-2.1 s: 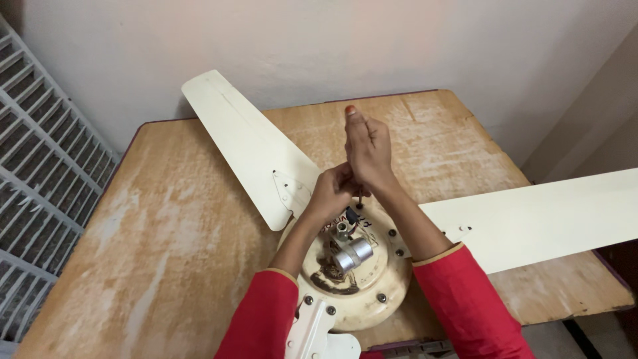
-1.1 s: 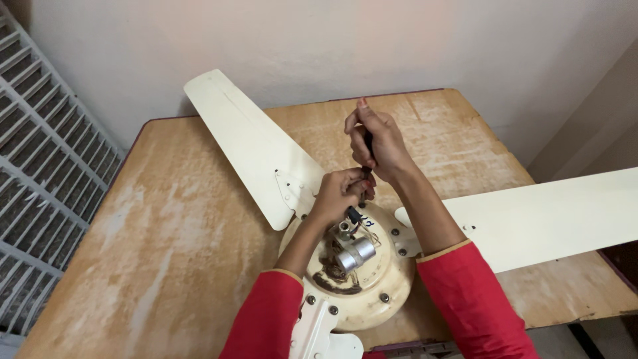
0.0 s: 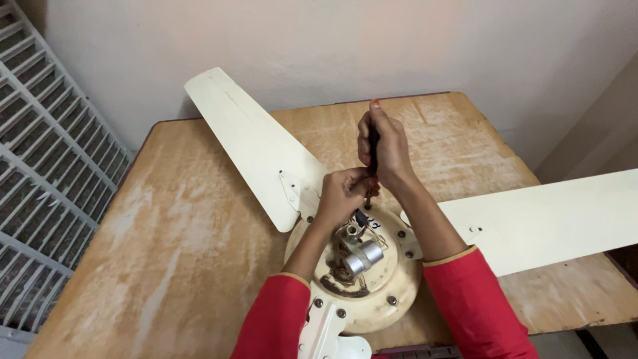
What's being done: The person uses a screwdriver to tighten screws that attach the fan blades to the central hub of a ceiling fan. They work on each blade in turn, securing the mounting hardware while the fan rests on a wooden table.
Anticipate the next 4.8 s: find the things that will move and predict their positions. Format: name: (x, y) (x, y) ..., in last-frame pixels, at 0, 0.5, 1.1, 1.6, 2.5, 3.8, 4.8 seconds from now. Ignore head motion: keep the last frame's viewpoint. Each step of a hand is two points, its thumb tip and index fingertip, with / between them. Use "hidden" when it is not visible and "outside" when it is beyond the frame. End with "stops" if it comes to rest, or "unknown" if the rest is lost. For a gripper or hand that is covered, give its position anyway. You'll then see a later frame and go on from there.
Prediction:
black-handled screwdriver: (372, 164) (370, 168) (368, 169) (367, 168) (367, 168) (364, 168) (358, 169)
right hand: (377, 101)/(369, 133) (364, 151)/(352, 143) (365, 156)/(353, 147) (353, 143)/(353, 142) (358, 151)/(358, 150) (356, 148)/(353, 142) (353, 135)/(340, 139)

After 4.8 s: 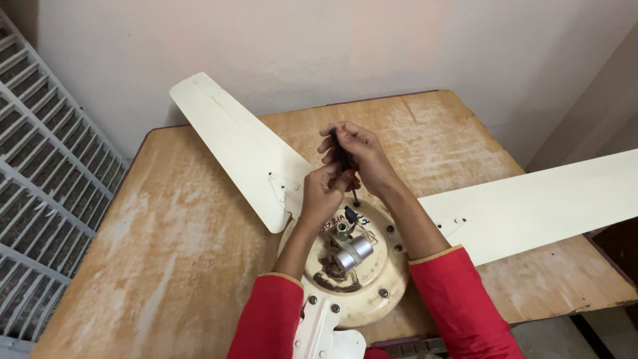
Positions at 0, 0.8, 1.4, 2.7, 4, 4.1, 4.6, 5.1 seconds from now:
black-handled screwdriver: (346, 165) (352, 164) (350, 164) (355, 162) (355, 163) (356, 164) (360, 163) (352, 161)
left hand: (351, 171)/(356, 171) (359, 174)/(357, 162) (354, 170)/(359, 166) (359, 178)/(361, 181) (361, 178)/(357, 177) (360, 178)/(357, 177) (358, 181)/(361, 183) (353, 185)/(357, 183)
right hand: (339, 132)/(326, 136) (337, 144)/(338, 135) (344, 136)/(333, 126) (344, 139)/(349, 131) (360, 126)/(348, 127) (361, 125)/(349, 125) (357, 113)/(347, 134) (345, 107)/(348, 142)

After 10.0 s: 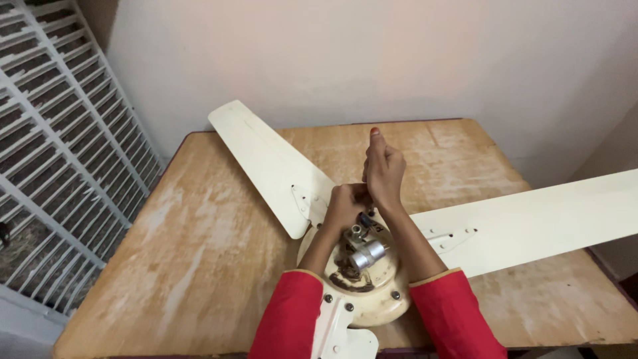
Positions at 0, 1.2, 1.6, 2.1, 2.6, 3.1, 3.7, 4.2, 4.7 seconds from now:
black-handled screwdriver: (373, 177) (299, 222) (182, 274) (171, 285) (161, 291) (162, 299) (164, 311) stops
left hand: (370, 197)/(373, 192) (298, 176)/(305, 161) (198, 210)/(210, 201) (186, 260)/(176, 248) (179, 271)/(174, 260) (214, 255)/(210, 247) (330, 251)/(330, 233) (346, 257)/(346, 244) (342, 266)/(340, 251)
right hand: (377, 131)/(372, 167) (333, 208)/(334, 189) (227, 259)/(220, 235) (200, 307)/(197, 286) (219, 303)/(222, 286) (273, 288)/(270, 276) (350, 249)/(351, 239) (354, 247)/(350, 239) (351, 240)/(344, 234)

